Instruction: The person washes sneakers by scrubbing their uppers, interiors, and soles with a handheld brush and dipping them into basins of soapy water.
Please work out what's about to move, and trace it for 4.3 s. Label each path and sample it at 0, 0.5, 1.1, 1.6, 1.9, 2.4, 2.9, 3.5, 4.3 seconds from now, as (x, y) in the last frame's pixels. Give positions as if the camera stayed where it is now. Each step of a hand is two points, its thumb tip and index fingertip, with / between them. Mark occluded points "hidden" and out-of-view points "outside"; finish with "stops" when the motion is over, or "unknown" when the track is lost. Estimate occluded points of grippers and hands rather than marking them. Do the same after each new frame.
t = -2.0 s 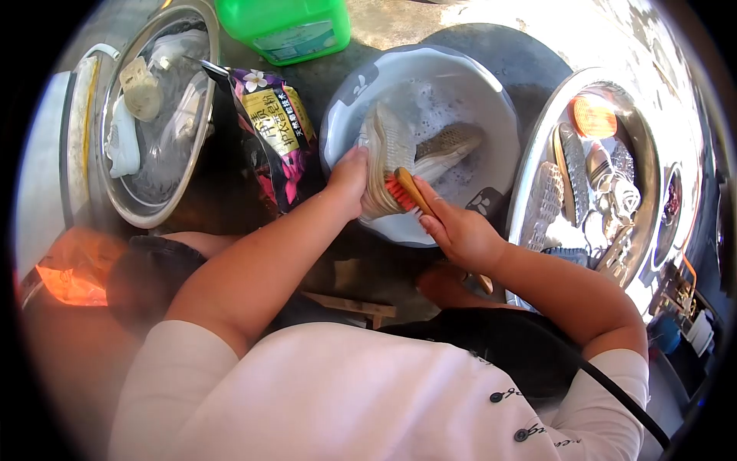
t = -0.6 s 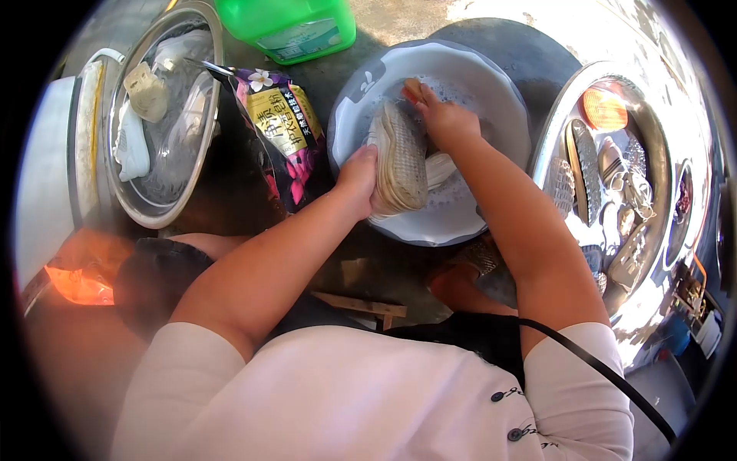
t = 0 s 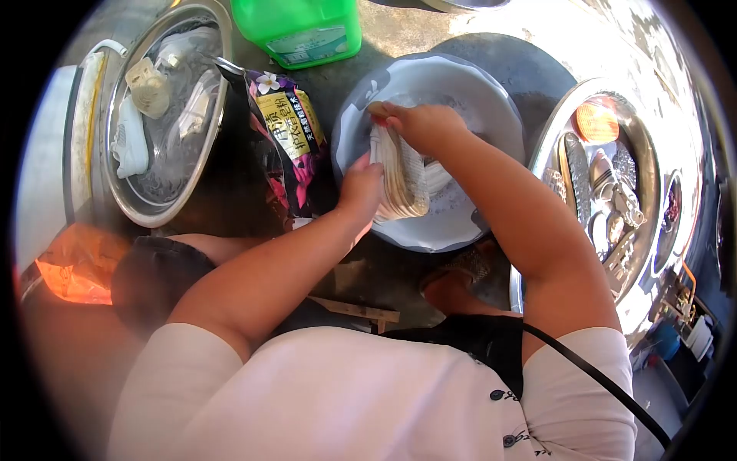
white lace-up sneaker: (398, 173) (400, 167) (406, 173) (407, 148) (457, 196) (495, 241) (550, 194) (545, 187) (463, 160)
wooden scrub brush with red bristles: (382, 113) (393, 106) (422, 114) (441, 216) (503, 216) (566, 252) (625, 239) (613, 227) (505, 175)
left hand: (381, 162)/(382, 150) (382, 160)/(380, 144) (386, 151)/(408, 162) (382, 128)/(416, 129) (432, 168)/(460, 178) (437, 303)/(476, 284) (452, 201)/(469, 191) (470, 163)/(491, 170) (429, 129)/(469, 135)
right hand: (394, 129)/(388, 115) (407, 122)/(405, 107) (423, 118)/(422, 110) (463, 175)/(434, 190) (526, 178)/(493, 192) (593, 208)/(579, 204) (617, 237)/(669, 203) (615, 223)/(650, 188) (489, 207)/(502, 158)

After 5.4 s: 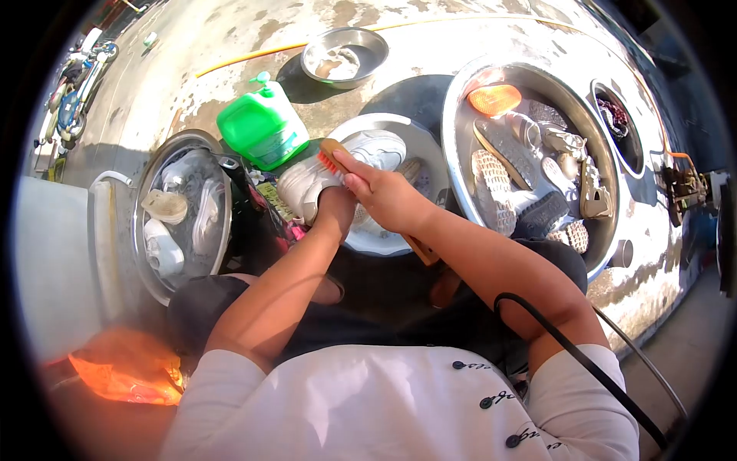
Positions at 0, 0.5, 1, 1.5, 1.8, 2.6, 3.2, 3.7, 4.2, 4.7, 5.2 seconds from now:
white lace-up sneaker: (334, 169) (341, 166) (350, 164) (352, 159) (356, 158) (383, 162) (355, 176) (352, 172) (337, 145) (380, 162) (378, 145)
wooden scrub brush with red bristles: (363, 187) (407, 163) (423, 157) (392, 150) (417, 149) (436, 121) (387, 149) (360, 174) (371, 178) (406, 115) (376, 159)
left hand: (357, 179)/(366, 181) (369, 177)/(373, 170) (355, 166)/(362, 158) (332, 153)/(348, 146) (327, 155)/(345, 149) (374, 166)/(379, 157) (350, 169)/(353, 162) (338, 166)/(347, 157) (318, 135)/(333, 129) (359, 140)/(380, 137) (364, 142)/(380, 140)
right hand: (363, 166)/(356, 143) (394, 151)/(390, 131) (400, 147)/(402, 126) (384, 160)/(381, 134) (395, 152)/(396, 127) (415, 111)/(438, 83) (380, 170)/(378, 141) (380, 169)/(376, 139) (380, 189)/(376, 154) (398, 140)/(395, 106) (390, 169)/(387, 133)

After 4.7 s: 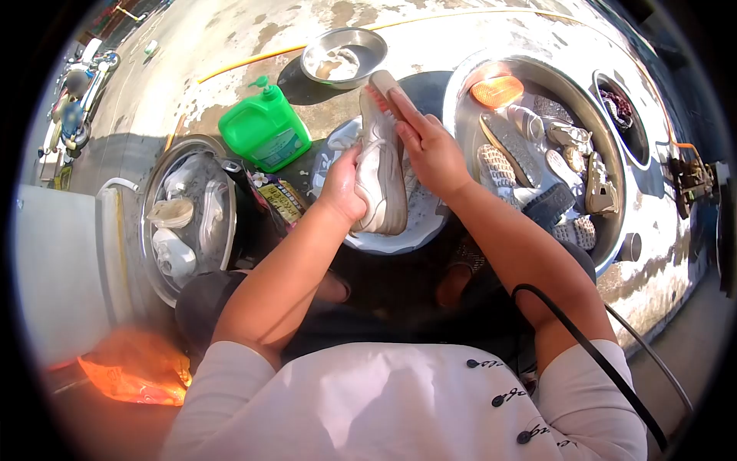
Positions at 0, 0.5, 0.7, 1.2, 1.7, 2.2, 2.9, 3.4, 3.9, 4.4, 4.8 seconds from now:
white lace-up sneaker: (379, 161) (376, 143) (387, 158) (365, 149) (370, 143) (363, 152) (356, 152) (349, 141) (377, 143) (339, 139) (358, 149)
wooden scrub brush with red bristles: (401, 113) (373, 158) (442, 121) (431, 146) (435, 135) (434, 143) (383, 172) (369, 174) (453, 123) (377, 149) (395, 143)
left hand: (356, 140)/(378, 136) (361, 141)/(378, 139) (369, 145)/(382, 141) (359, 148)/(359, 143) (360, 150)/(360, 145) (345, 150)/(350, 143) (335, 139)/(358, 132) (330, 137)/(351, 132) (363, 141)/(374, 135) (364, 152)/(372, 148) (375, 171)/(378, 169)
right hand: (394, 139)/(389, 104) (387, 168)/(383, 131) (418, 129)/(420, 101) (416, 132)/(417, 109) (426, 122)/(425, 101) (422, 137)/(420, 109) (388, 190)/(378, 154) (382, 189)/(369, 155) (418, 126)/(448, 85) (397, 146)/(389, 119) (395, 155)/(388, 127)

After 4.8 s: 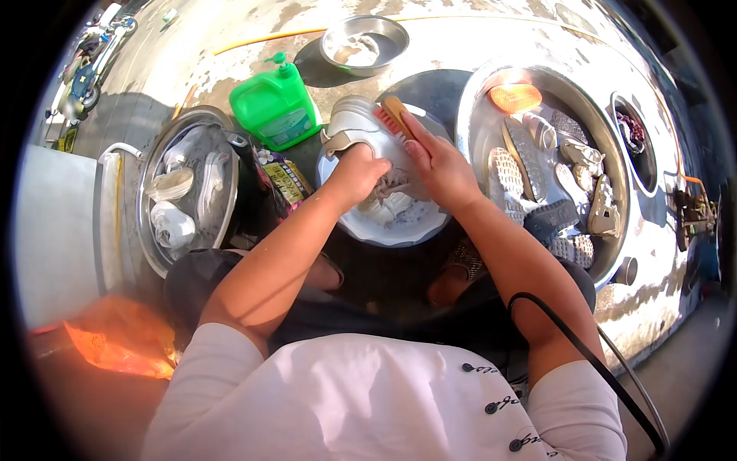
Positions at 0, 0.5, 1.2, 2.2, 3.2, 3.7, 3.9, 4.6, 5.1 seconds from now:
white lace-up sneaker: (371, 138) (358, 155) (373, 161) (372, 172) (371, 153) (371, 164) (369, 160) (342, 150) (359, 148)
wooden scrub brush with red bristles: (410, 136) (395, 154) (411, 129) (398, 141) (435, 134) (435, 128) (396, 148) (389, 143) (435, 139)
left hand: (385, 163)/(389, 160) (346, 118)/(354, 121) (383, 167)/(385, 155) (356, 140)/(365, 130) (359, 144)/(366, 133) (361, 119)/(369, 122) (360, 117)/(366, 126) (317, 108)/(324, 114) (309, 114)/(327, 111)
right hand: (409, 148)/(405, 119) (400, 171)/(393, 139) (403, 146)/(400, 115) (400, 161)/(397, 126) (429, 140)/(426, 117) (432, 138)/(429, 116) (406, 156)/(399, 132) (404, 165)/(397, 138) (430, 143)/(427, 122)

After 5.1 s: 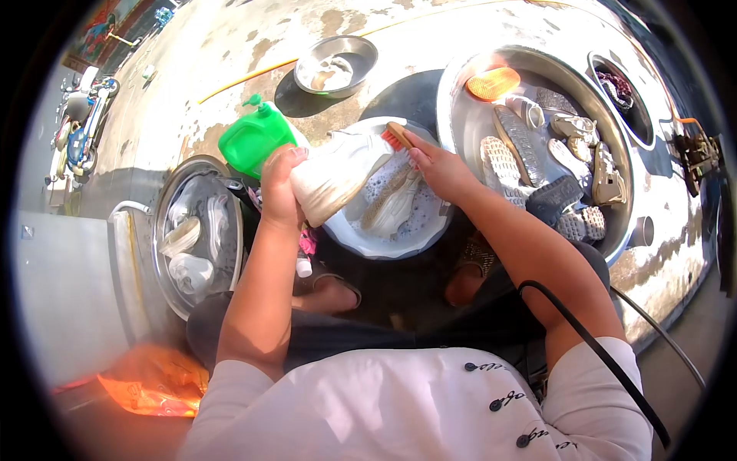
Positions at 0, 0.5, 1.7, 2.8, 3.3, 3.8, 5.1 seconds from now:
white lace-up sneaker: (340, 173) (336, 167) (365, 181) (336, 157) (374, 164) (346, 155) (392, 137)
wooden scrub brush with red bristles: (411, 148) (369, 163) (384, 156) (369, 191) (424, 181) (401, 161) (456, 121)
left hand: (286, 152)/(303, 144) (312, 139)/(320, 140) (348, 159)/(354, 161) (277, 149)/(302, 135) (326, 150)/(354, 145) (330, 141)/(350, 147) (386, 182)/(383, 162)
right hand: (406, 153)/(401, 132) (381, 174)/(372, 142) (390, 168)/(381, 142) (369, 181)/(366, 152) (415, 114)/(397, 137) (397, 147)/(396, 124) (433, 101)/(442, 100)

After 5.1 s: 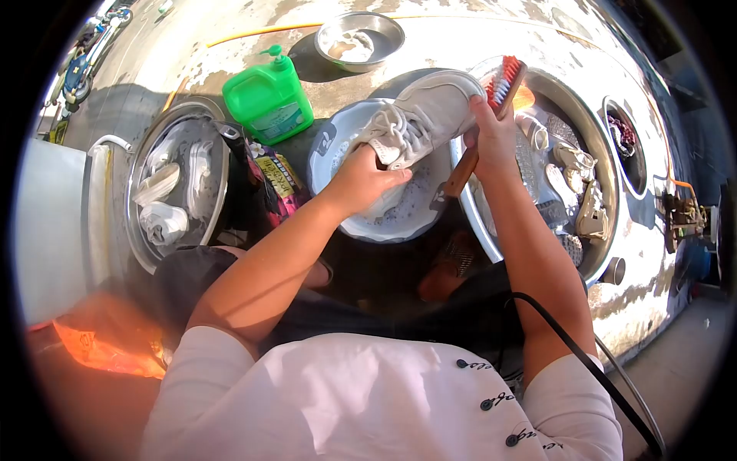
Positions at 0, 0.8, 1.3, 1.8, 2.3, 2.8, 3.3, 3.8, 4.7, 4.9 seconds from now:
white lace-up sneaker: (420, 119) (367, 139) (371, 125) (363, 126) (357, 131) (346, 133) (360, 131) (381, 121) (372, 106) (402, 114)
wooden scrub brush with red bristles: (486, 121) (400, 128) (362, 158) (417, 121) (380, 137) (424, 137) (442, 132) (395, 124) (395, 183) (436, 167)
left hand: (405, 161)/(405, 140) (346, 125)/(366, 122) (339, 120)/(362, 113) (335, 113)/(362, 104) (354, 129)/(370, 122) (363, 147)/(373, 152) (365, 140)/(375, 144) (345, 124)/(365, 117) (335, 122)/(359, 110) (359, 126)/(380, 116)
right hand: (471, 96)/(477, 98) (399, 148)/(392, 120) (378, 155)/(371, 122) (405, 132)/(403, 101) (397, 131)/(394, 101) (419, 122)/(417, 102) (423, 125)/(422, 101) (398, 149)/(395, 114) (401, 170)/(417, 137) (453, 108)/(447, 97)

